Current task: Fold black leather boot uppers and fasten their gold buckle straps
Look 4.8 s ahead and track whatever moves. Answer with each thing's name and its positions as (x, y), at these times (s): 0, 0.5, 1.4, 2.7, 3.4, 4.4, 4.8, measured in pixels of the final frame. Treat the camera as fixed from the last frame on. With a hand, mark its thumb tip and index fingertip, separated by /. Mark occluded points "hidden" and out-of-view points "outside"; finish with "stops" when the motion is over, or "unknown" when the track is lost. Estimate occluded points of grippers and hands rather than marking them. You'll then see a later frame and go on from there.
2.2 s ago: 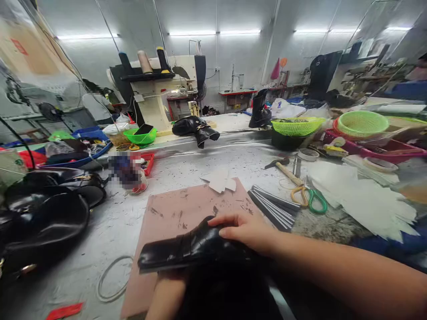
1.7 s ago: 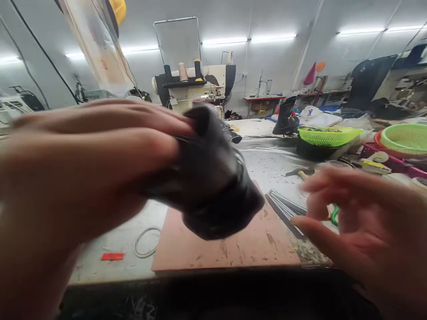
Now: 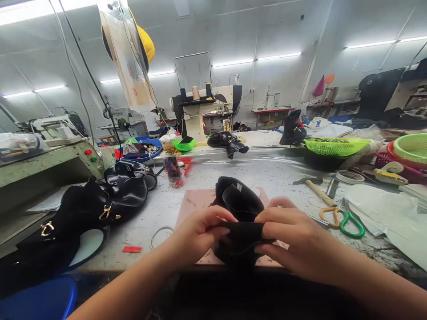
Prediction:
black leather boot upper with gold buckle: (239, 222) (239, 217) (236, 216) (248, 244) (250, 257) (237, 274) (235, 259)
left hand: (231, 231)/(235, 228) (238, 220)/(239, 216) (228, 222)/(227, 221) (222, 241)/(239, 247) (214, 253)/(231, 261) (209, 278)/(227, 275) (230, 248)/(233, 242)
right hand: (259, 240)/(262, 246) (256, 216)/(269, 230) (256, 215)/(263, 224) (252, 239)/(262, 244) (255, 250)/(266, 240) (252, 254)/(261, 261) (251, 238)/(255, 245)

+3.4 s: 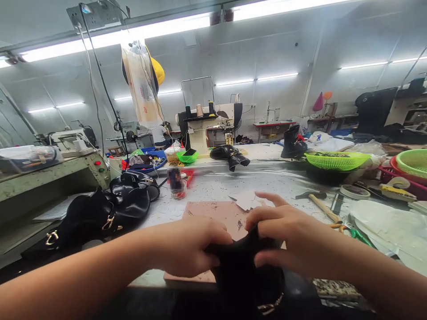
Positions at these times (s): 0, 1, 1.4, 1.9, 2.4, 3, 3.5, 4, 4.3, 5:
black leather boot upper with gold buckle: (247, 271) (235, 289) (233, 273) (242, 273) (249, 266) (255, 262) (260, 265) (251, 263) (254, 268) (230, 276)
left hand: (213, 265)/(229, 274) (207, 293)/(225, 290) (229, 261)/(231, 255) (207, 258)/(234, 253) (238, 242)/(239, 240) (240, 241)/(244, 245) (246, 221)/(242, 236) (229, 233)/(232, 247) (233, 242)/(239, 253) (233, 308)/(242, 307)
right hand: (252, 264)/(263, 254) (250, 269)/(259, 277) (248, 252)/(253, 259) (252, 242)/(266, 259) (250, 231)/(253, 238) (253, 230)/(266, 230) (248, 238)/(256, 237) (249, 250)/(238, 240) (248, 258)/(247, 243) (284, 315)/outside

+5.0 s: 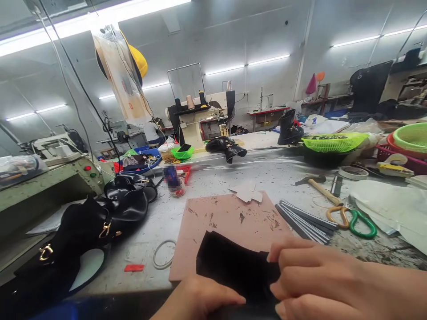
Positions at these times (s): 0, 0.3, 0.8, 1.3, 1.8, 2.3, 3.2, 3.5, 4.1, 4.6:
black leather boot upper with gold buckle: (237, 280) (252, 285) (216, 240) (226, 230) (226, 238) (222, 232) stops
left hand: (243, 314)/(252, 309) (237, 293)/(237, 318) (206, 287)/(210, 266) (215, 285)/(218, 261) (214, 292)/(223, 273) (200, 257)/(208, 250) (203, 257)/(210, 250) (200, 255)/(209, 249) (201, 253)/(212, 244) (202, 251)/(213, 241)
right hand: outside (254, 228)/(248, 240) (268, 232)/(270, 241) (239, 223)/(234, 209) (242, 228)/(236, 218) (246, 234)/(242, 236) (237, 223)/(237, 225) (239, 229)/(237, 233) (242, 238)/(243, 242) (243, 238)/(249, 243)

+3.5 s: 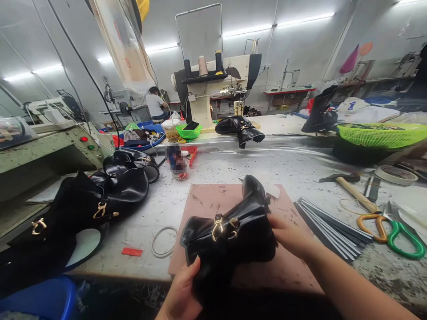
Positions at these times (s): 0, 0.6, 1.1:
left hand: (203, 255)/(216, 251) (205, 253)/(221, 248) (207, 252)/(225, 248)
right hand: (254, 231)/(250, 233) (258, 243)/(258, 248) (263, 248)/(269, 253)

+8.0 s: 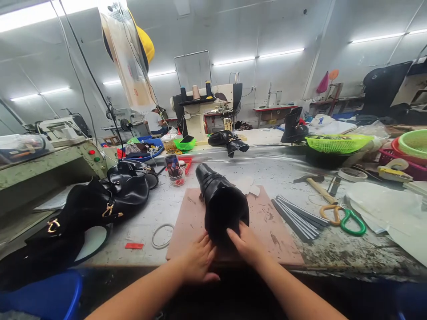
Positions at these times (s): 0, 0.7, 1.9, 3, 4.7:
left hand: (220, 278)/(223, 245) (221, 233)/(219, 240) (229, 249)/(235, 241) (212, 258)/(213, 234) (226, 270)/(232, 266)
right hand: (232, 226)/(226, 221) (239, 230)/(246, 238) (246, 225)/(251, 231) (228, 210)/(224, 202) unknown

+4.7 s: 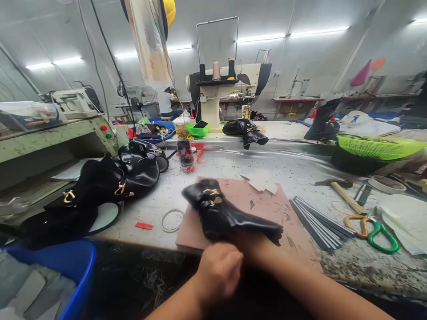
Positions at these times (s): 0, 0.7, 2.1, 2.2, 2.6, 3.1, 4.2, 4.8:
left hand: (238, 264)/(244, 260) (235, 252)/(235, 237) (226, 225)/(234, 219) (225, 227)/(233, 220) (249, 243)/(250, 222) (252, 241)/(251, 223) (252, 236)/(257, 226) (241, 257)/(244, 234)

